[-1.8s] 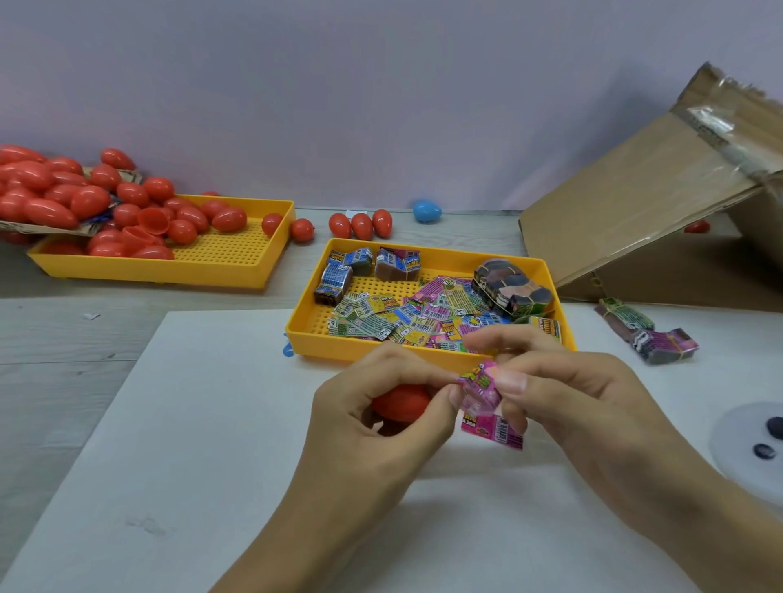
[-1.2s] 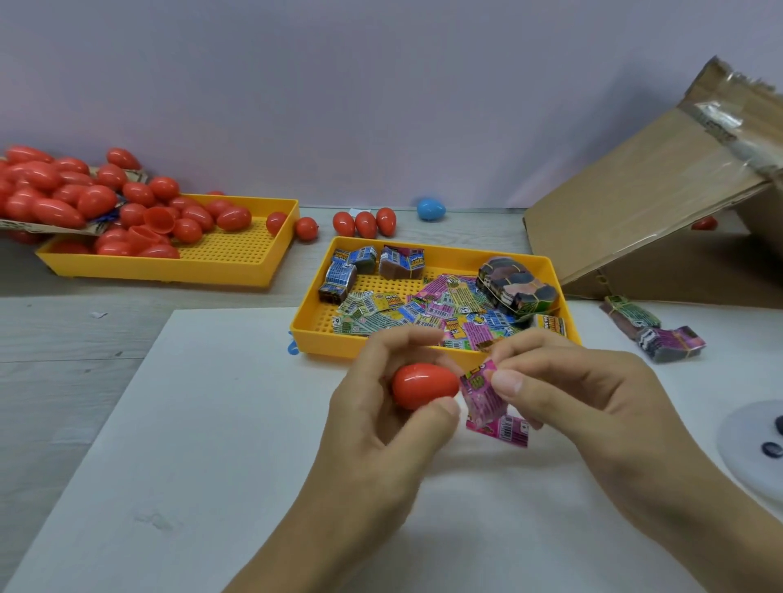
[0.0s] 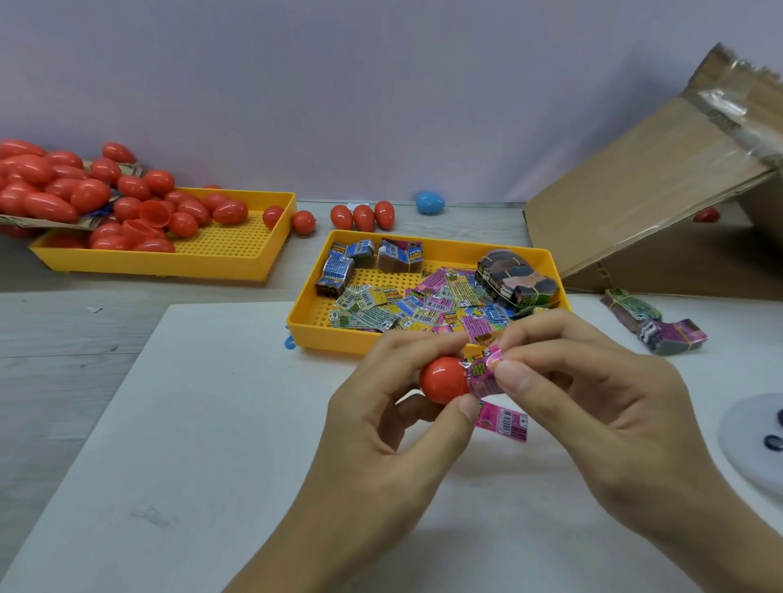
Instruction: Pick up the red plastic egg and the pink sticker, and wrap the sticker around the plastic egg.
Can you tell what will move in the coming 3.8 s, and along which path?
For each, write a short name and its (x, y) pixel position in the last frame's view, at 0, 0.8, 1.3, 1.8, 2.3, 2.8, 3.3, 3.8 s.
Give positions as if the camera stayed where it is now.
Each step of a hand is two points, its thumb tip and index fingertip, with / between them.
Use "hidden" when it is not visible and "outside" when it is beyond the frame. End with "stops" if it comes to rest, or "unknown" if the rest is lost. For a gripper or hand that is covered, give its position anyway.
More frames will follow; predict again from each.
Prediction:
red plastic egg: (445, 380) (440, 375) (455, 368) (464, 375) (487, 382) (480, 379) (474, 376) (482, 393)
pink sticker sleeve: (485, 372) (476, 374) (489, 372) (499, 379) (514, 393) (506, 389) (499, 386) (497, 396)
left hand: (478, 399)/(477, 331) (456, 381)/(464, 321) (468, 382)/(461, 311) (475, 387)/(465, 326) (487, 395)/(482, 339) unknown
right hand: (509, 366)/(490, 373) (498, 379)/(477, 378) (521, 351)/(506, 362) (535, 353)/(480, 373) (513, 362)/(467, 382) unknown

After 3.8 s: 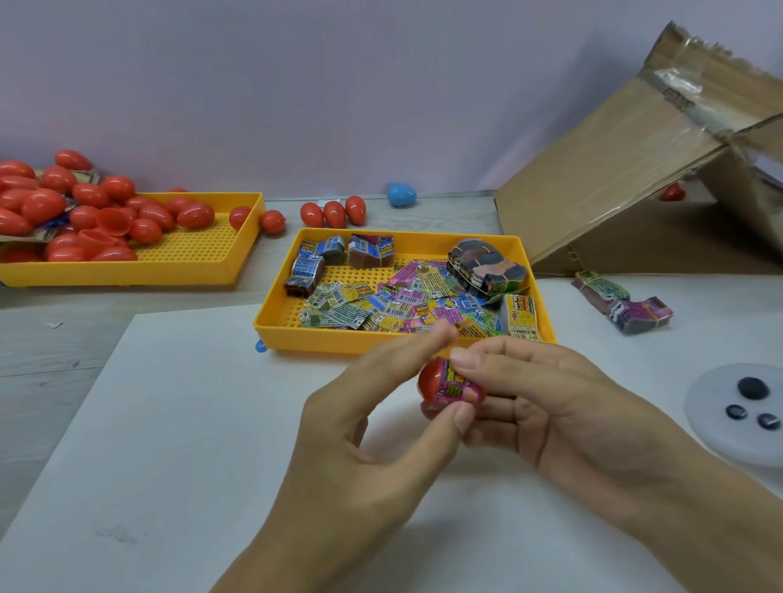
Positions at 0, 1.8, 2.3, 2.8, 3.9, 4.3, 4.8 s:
red plastic egg: (240, 218) (240, 218) (240, 218) (240, 218) (337, 178) (467, 394) (453, 367)

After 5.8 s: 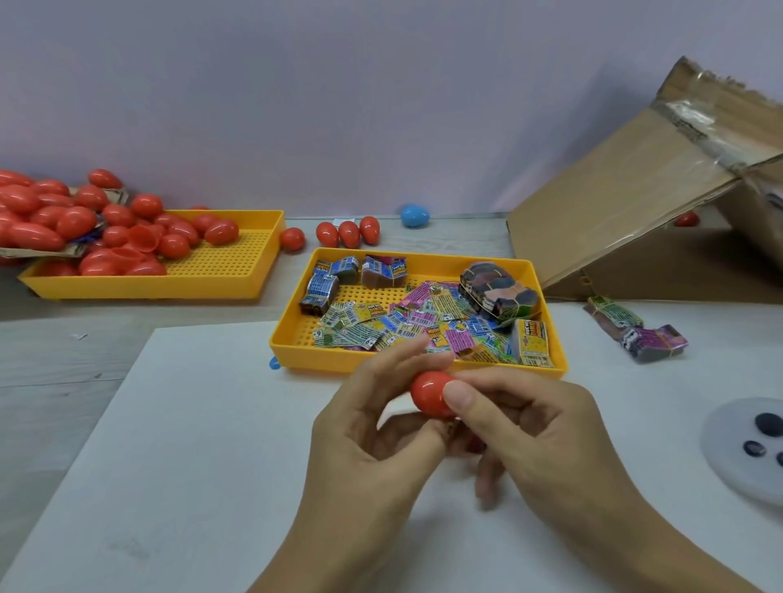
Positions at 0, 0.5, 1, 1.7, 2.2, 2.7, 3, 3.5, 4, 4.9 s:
red plastic egg: (436, 394) (438, 385) (443, 386) (406, 379) (415, 417) (404, 419) (406, 422) (416, 414) (412, 416) (423, 399)
pink sticker sleeve: (475, 445) (475, 445) (472, 440) (468, 434) (461, 398) (446, 390) (456, 398) (470, 390) (471, 411) (475, 424)
left hand: (444, 425)/(443, 346) (447, 411)/(433, 359) (446, 398)/(439, 366) (399, 373)/(419, 355) (456, 411)/(464, 409) (465, 416)/(445, 431) (469, 420)/(451, 438) (485, 434)/(465, 402) (461, 423)/(463, 405) (444, 424)/(454, 364)
right hand: (454, 396)/(435, 387) (461, 389)/(449, 361) (448, 420)/(455, 364) (464, 430)/(461, 436) (467, 424)/(459, 380) (457, 436)/(455, 371) (458, 435)/(450, 377) (483, 424)/(452, 400) (466, 394)/(459, 423) (488, 418)/(470, 398)

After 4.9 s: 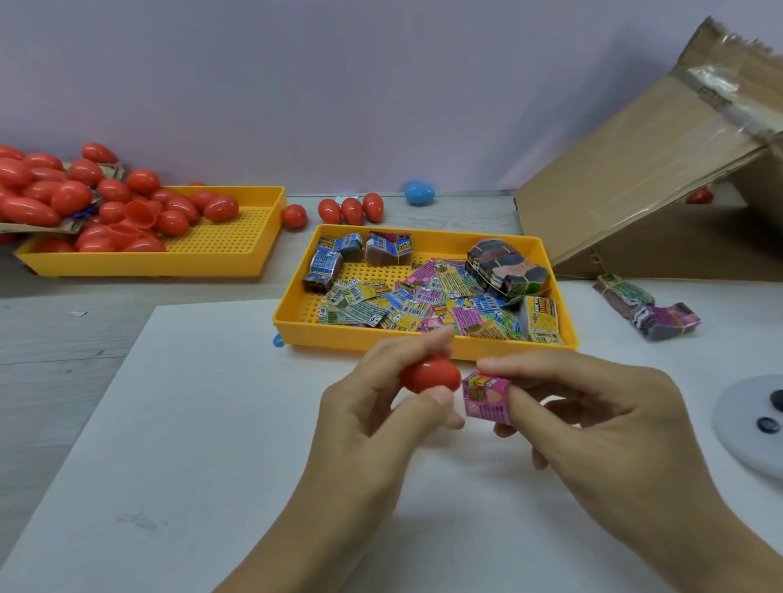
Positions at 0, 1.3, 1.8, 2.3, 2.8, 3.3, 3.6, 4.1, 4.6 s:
red plastic egg: (431, 375) (459, 381) (452, 379) (443, 365) (475, 383) (477, 388) (465, 374) (484, 383) (484, 389)
pink sticker sleeve: (487, 399) (493, 394) (488, 389) (483, 371) (516, 398) (513, 404) (500, 383) (512, 392) (513, 395)
left hand: (454, 399)/(465, 339) (472, 406)/(476, 327) (466, 398)/(465, 325) (470, 387)/(441, 332) (487, 408)/(465, 337) (484, 408)/(466, 345) (469, 401)/(455, 331) (480, 407)/(465, 327) (497, 422)/(469, 328)
right hand: (498, 393)/(481, 373) (497, 387)/(487, 365) (497, 387)/(472, 364) (521, 358)/(478, 357) (505, 369)/(474, 407) (508, 375)/(461, 416) (492, 356)/(461, 403) (517, 370)/(450, 402) (516, 334)/(453, 377)

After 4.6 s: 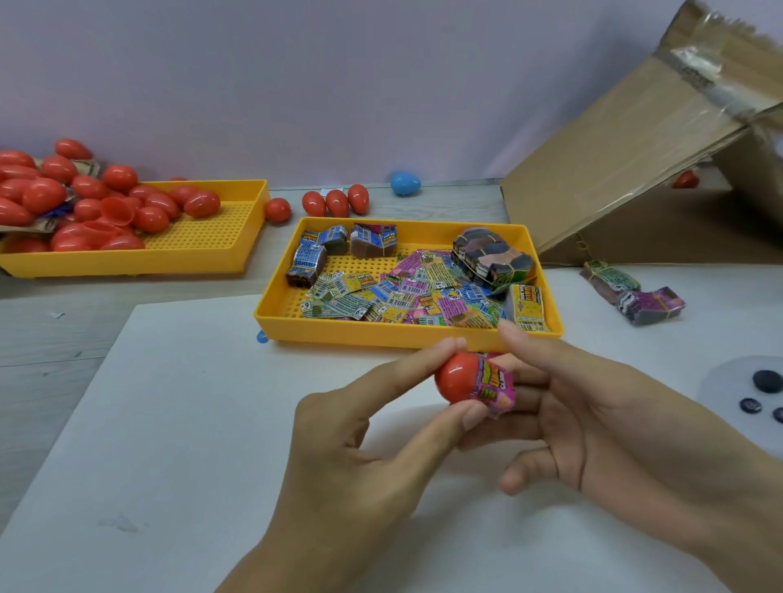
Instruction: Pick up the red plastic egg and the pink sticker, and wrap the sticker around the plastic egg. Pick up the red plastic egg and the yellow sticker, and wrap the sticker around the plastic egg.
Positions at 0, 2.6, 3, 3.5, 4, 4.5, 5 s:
red plastic egg: (202, 204) (202, 204) (202, 204) (205, 202) (391, 229) (441, 337) (423, 330)
left hand: (478, 411)/(449, 317) (356, 328)/(439, 405) (296, 282)/(340, 322) (208, 212)/(197, 192) (386, 230)/(389, 183) (436, 345)/(420, 307) (410, 340)/(416, 317)
right hand: (495, 322)/(435, 368) (696, 124)/(664, 93) (434, 348)/(411, 338) (415, 354)/(397, 345) (427, 336)/(407, 336) (465, 297)/(449, 370) (439, 305)/(428, 343)

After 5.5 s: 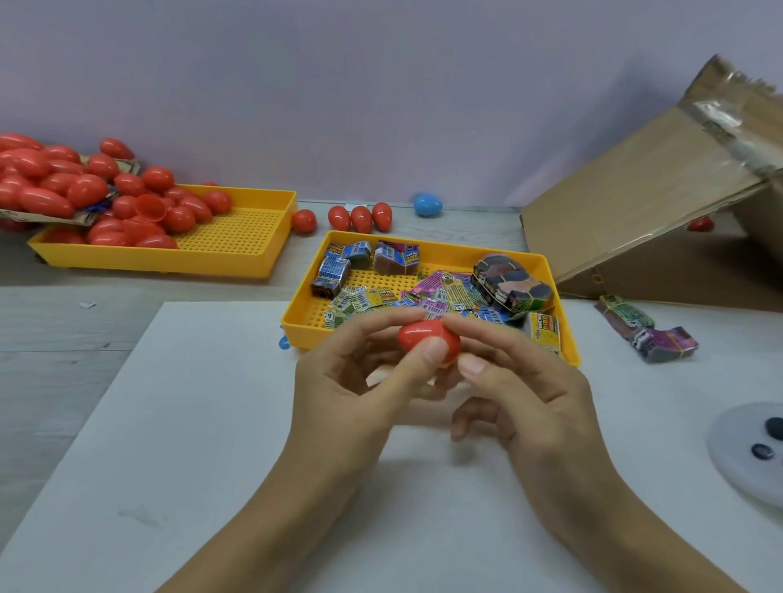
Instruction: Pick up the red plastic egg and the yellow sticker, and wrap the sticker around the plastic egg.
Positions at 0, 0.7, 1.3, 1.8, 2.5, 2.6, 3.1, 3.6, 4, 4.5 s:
red plastic egg: (429, 341) (448, 347) (448, 351) (412, 330) (398, 333) (410, 336) (421, 348) (413, 333) (423, 348) (427, 354)
yellow sticker sleeve: hidden hidden hidden hidden (505, 328) (497, 339) (463, 360) (452, 353) (467, 367) (473, 360)
left hand: (439, 351)/(436, 320) (437, 349)/(442, 335) (424, 349)/(443, 330) (431, 351)/(405, 308) (403, 338)/(409, 286) (408, 337)/(431, 302) (476, 379)/(464, 363) (428, 361)/(438, 361) (451, 385)/(453, 382) (443, 374)/(434, 321)
right hand: (464, 366)/(439, 319) (450, 385)/(457, 332) (436, 387)/(463, 340) (507, 363)/(506, 274) (500, 326)/(494, 299) (488, 336)/(486, 305) (460, 363)/(475, 367) (469, 369)/(476, 361) (474, 359)/(473, 355) (481, 351)/(475, 326)

